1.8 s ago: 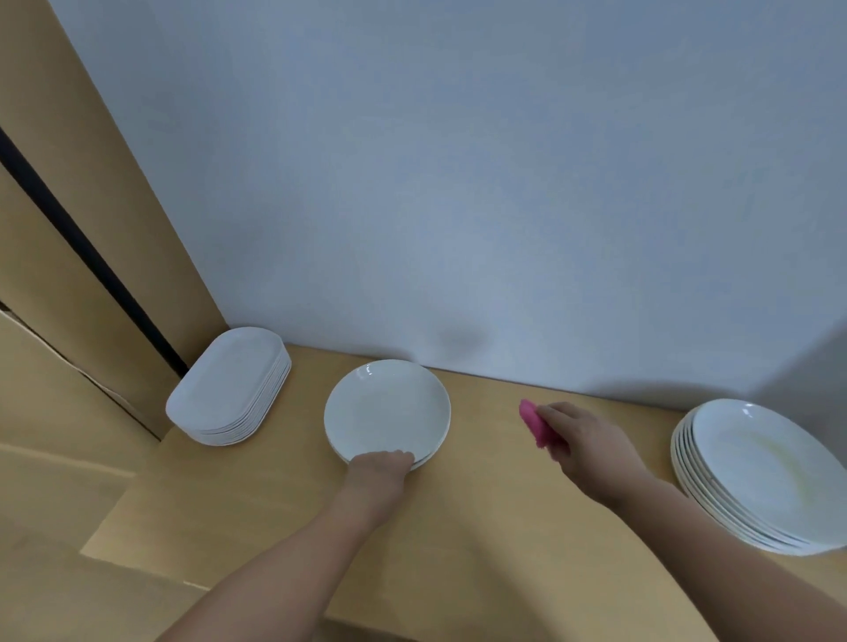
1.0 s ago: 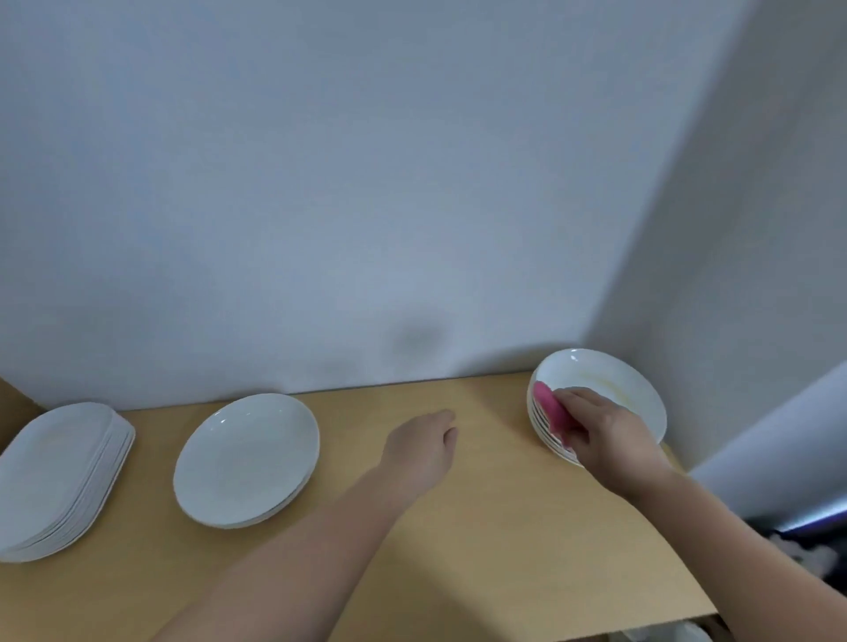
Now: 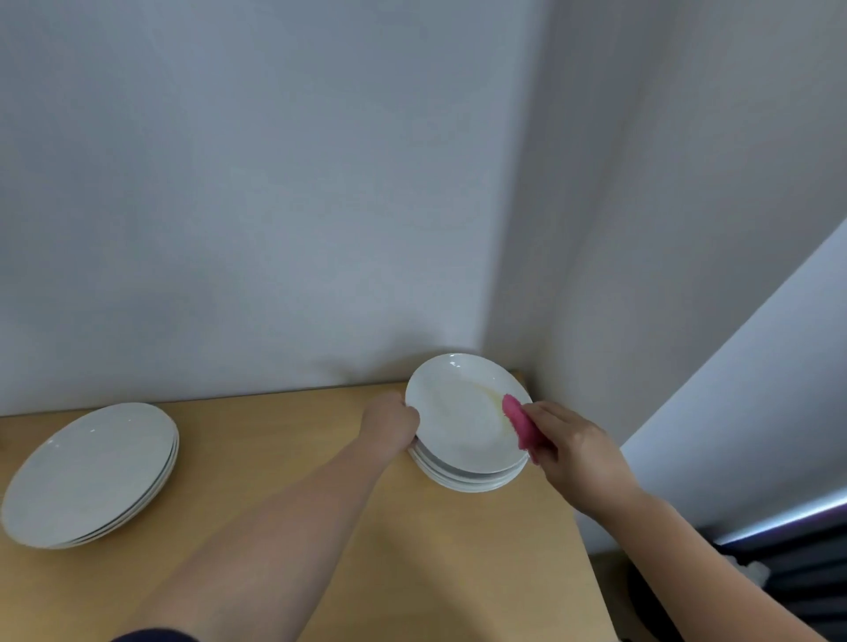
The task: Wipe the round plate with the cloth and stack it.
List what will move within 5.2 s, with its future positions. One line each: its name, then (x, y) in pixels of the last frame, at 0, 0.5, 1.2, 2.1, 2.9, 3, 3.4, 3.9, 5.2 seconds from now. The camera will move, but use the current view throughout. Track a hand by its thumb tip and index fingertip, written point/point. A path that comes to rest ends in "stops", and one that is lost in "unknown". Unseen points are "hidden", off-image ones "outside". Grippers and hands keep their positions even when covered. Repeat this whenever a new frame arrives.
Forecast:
pink cloth: (519, 421) (519, 413) (363, 401) (323, 458) (315, 475) (313, 472) (273, 456) (260, 495) (346, 499)
round white plate: (468, 413) (467, 418) (308, 450) (297, 489) (308, 488) (309, 489) (310, 487) (315, 482) (318, 484)
left hand: (403, 418)/(410, 422) (402, 424)/(424, 417) (230, 470)/(250, 440) (224, 518)/(243, 505) (232, 514)/(263, 495) (231, 515)/(264, 493) (235, 507)/(263, 475) (242, 483)/(260, 491) (246, 478)/(270, 452)
right hand: (533, 437)/(525, 438) (529, 430)/(526, 432) (361, 400)/(363, 420) (334, 471)/(321, 461) (325, 506)/(320, 458) (323, 496)/(319, 452) (274, 482)/(280, 442) (257, 518)/(255, 478) (353, 515)/(349, 495)

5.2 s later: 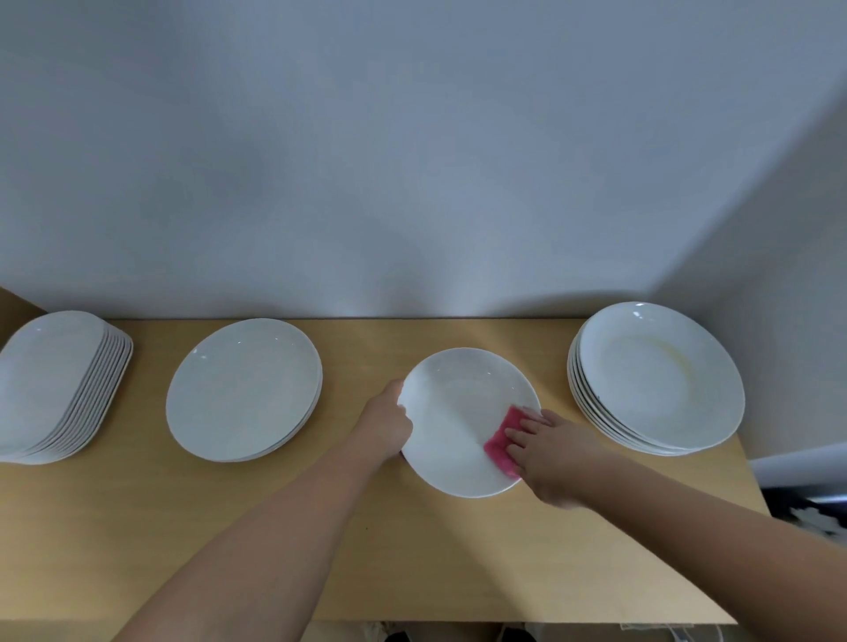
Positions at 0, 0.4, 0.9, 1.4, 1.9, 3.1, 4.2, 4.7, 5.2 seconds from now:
pink cloth: (504, 442) (489, 402) (434, 385) (436, 445) (514, 423) (578, 418) (485, 356) (396, 347) (423, 345)
round white plate: (470, 422) (470, 423) (472, 422) (472, 420) (468, 420) (468, 415) (455, 410) (430, 418) (417, 418)
left hand: (397, 410)/(414, 383) (399, 410)/(416, 384) (400, 398)/(415, 381) (397, 396)/(419, 386) (395, 394)/(392, 382) (456, 489)/(477, 459) (418, 397)/(438, 388) (400, 419)/(415, 396) (382, 430)/(382, 413)
right hand: (519, 462)/(502, 437) (474, 438)/(489, 387) (436, 417)/(431, 372) (461, 468)/(422, 441) (545, 429)/(497, 434) (592, 416)/(576, 416) (499, 360)/(469, 353) (444, 379)/(386, 343) (449, 361)/(409, 331)

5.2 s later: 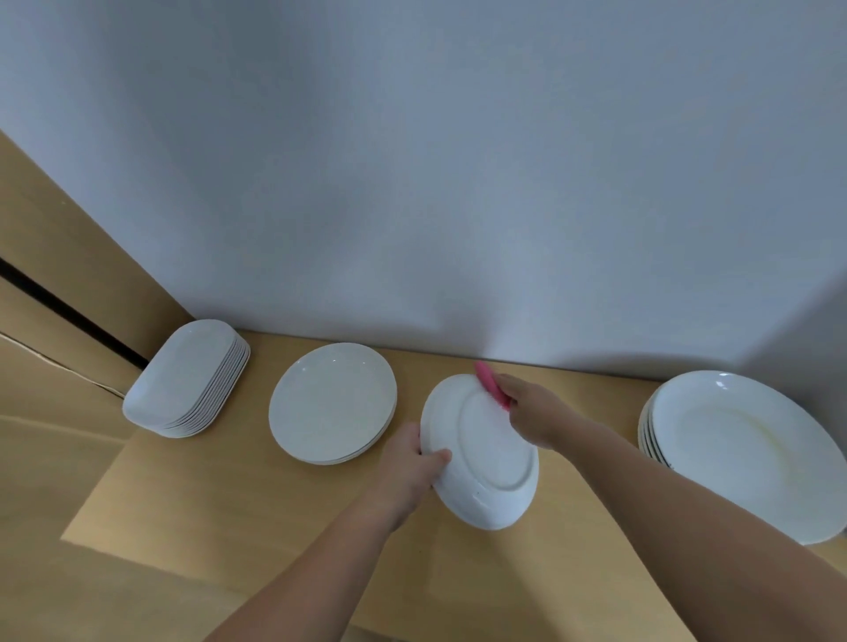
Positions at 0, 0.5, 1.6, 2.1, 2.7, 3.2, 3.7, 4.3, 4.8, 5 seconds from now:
pink cloth: (491, 384) (529, 425) (510, 475) (559, 437) (542, 453) (541, 390) (489, 389) (429, 402) (426, 408) (460, 407)
round white plate: (479, 450) (484, 461) (494, 447) (494, 444) (499, 438) (442, 371) (353, 378) (333, 402) stops
left hand: (446, 455)/(447, 439) (451, 469)/(450, 453) (456, 447)/(462, 451) (457, 444)/(461, 447) (480, 451)/(470, 431) (428, 396)/(428, 367) (331, 431)/(349, 414) (313, 454)/(338, 446) (321, 452)/(339, 434) (365, 433)/(375, 411)
right hand: (514, 403)/(479, 369) (541, 443)/(521, 403) (544, 549)/(508, 502) (588, 485)/(562, 468) (578, 467)/(522, 458) (559, 394)/(542, 409) (512, 398)/(488, 403) (439, 394)/(445, 426) (447, 411)/(423, 432) (476, 410)/(456, 418)

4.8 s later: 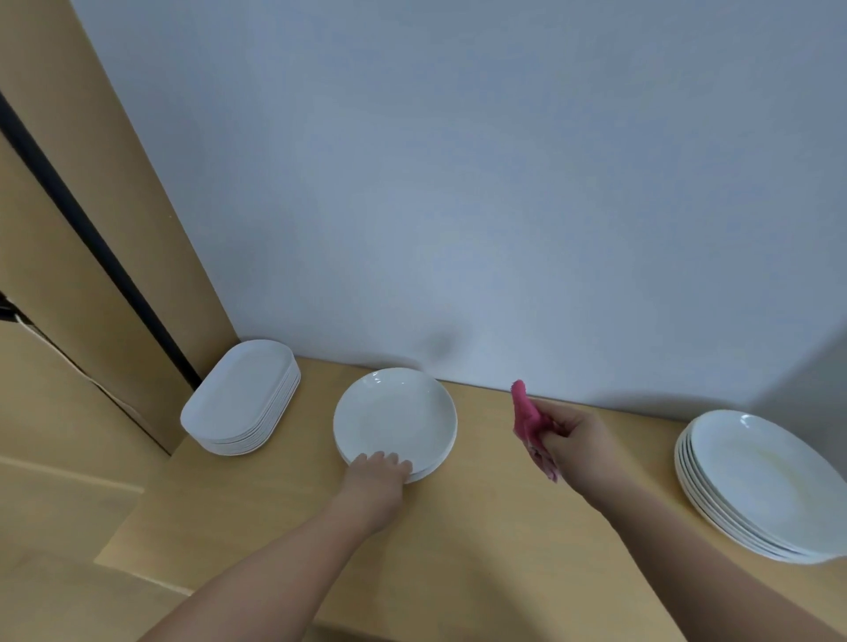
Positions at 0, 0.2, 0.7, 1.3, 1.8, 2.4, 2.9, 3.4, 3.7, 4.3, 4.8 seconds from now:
pink cloth: (529, 424) (552, 426) (807, 469) outside outside outside (729, 438) (685, 467) (634, 454) (546, 450) (544, 503)
round white plate: (773, 481) (773, 481) (773, 481) (787, 482) (796, 483) (713, 452) (591, 466) (584, 484) stops
left hand: (394, 473)/(406, 457) (446, 452)/(449, 434) (657, 453)/(647, 464) (696, 455)/(703, 460) (707, 458)/(727, 458) (620, 444)/(645, 424) (521, 475)/(530, 451) (521, 496)/(533, 482) (525, 492)/(527, 484) (534, 501)/(551, 482) (513, 473)/(526, 490)
right hand: (545, 427)/(531, 444) (568, 428)/(549, 435) (835, 496)/(797, 464) outside outside outside/(838, 418) (743, 458)/(712, 427) (703, 486)/(665, 449) (635, 456)/(622, 463) (546, 490)/(538, 437) (551, 517)/(520, 482)

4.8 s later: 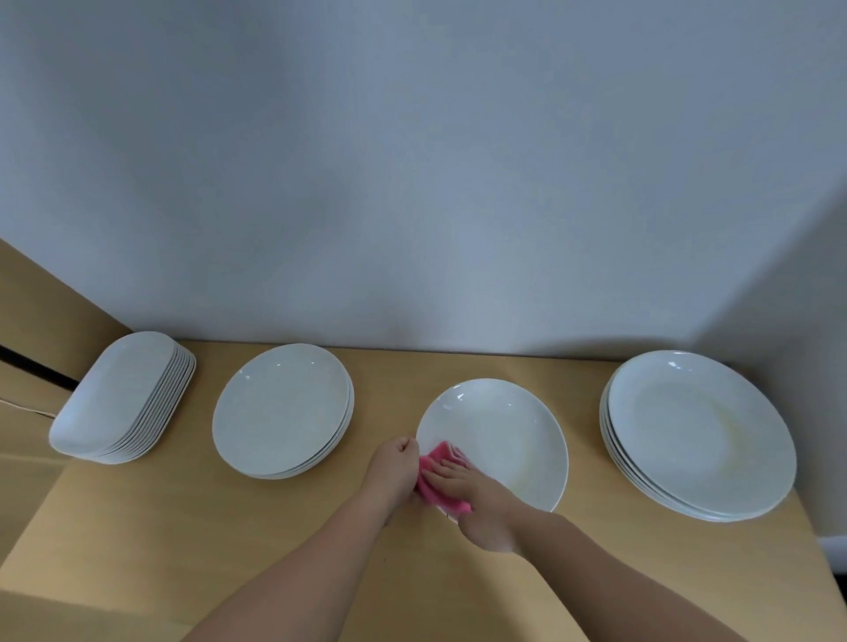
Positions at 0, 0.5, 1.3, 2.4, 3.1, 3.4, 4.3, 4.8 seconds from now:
pink cloth: (442, 478) (446, 487) (504, 502) (522, 405) (498, 434) (518, 446) (634, 446) (647, 439)
left hand: (413, 447)/(428, 463) (426, 455)/(439, 446) (428, 452)/(422, 438) (442, 484)/(444, 446) (441, 479)/(439, 456) (439, 467)/(422, 439) (529, 505)/(534, 452) (529, 499)/(547, 455)
right hand: (449, 493)/(417, 458) (435, 503)/(429, 479) (501, 524)/(482, 500) (517, 428)/(493, 394) (509, 464)/(469, 425) (526, 436)/(524, 455) (655, 438)/(615, 428) (670, 425)/(632, 417)

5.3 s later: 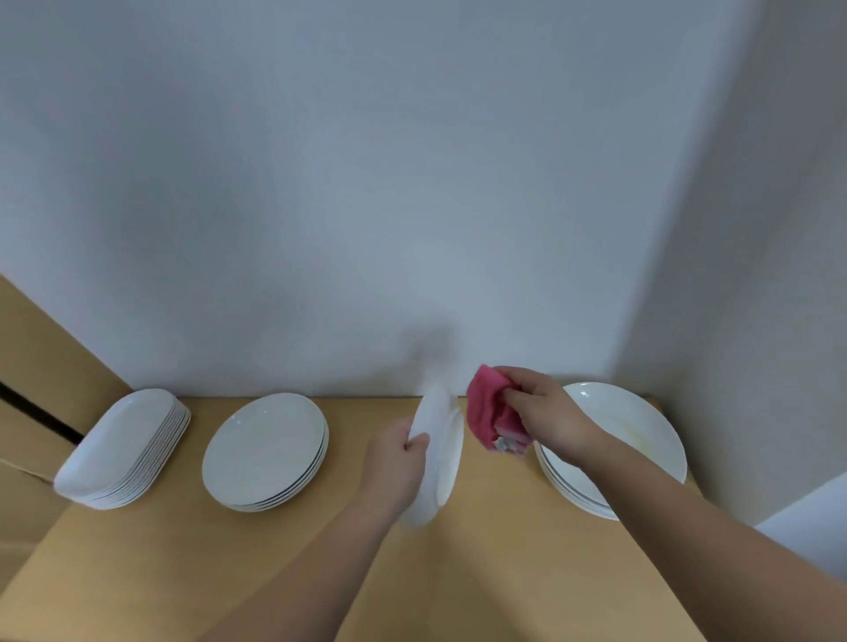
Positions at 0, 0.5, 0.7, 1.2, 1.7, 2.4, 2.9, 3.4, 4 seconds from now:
pink cloth: (492, 409) (413, 437) (392, 434) (350, 446) (384, 425) (449, 465) (430, 465) (434, 498) (435, 423)
round white plate: (434, 453) (406, 484) (397, 488) (388, 496) (386, 494) (396, 487) (408, 474) (413, 470) (417, 470)
left hand: (421, 436)/(434, 433) (383, 462)/(395, 463) (378, 481)/(387, 459) (360, 488)/(367, 471) (354, 494)/(356, 475) (360, 488)/(357, 480) (381, 486)/(377, 481) stops
right hand: (513, 403)/(483, 398) (422, 411)/(401, 406) (398, 405)/(394, 403) (373, 458)/(346, 430) (411, 433)/(375, 415) (456, 470)/(436, 446) (447, 473)/(420, 455) (467, 493)/(434, 500) (459, 424)/(432, 424)

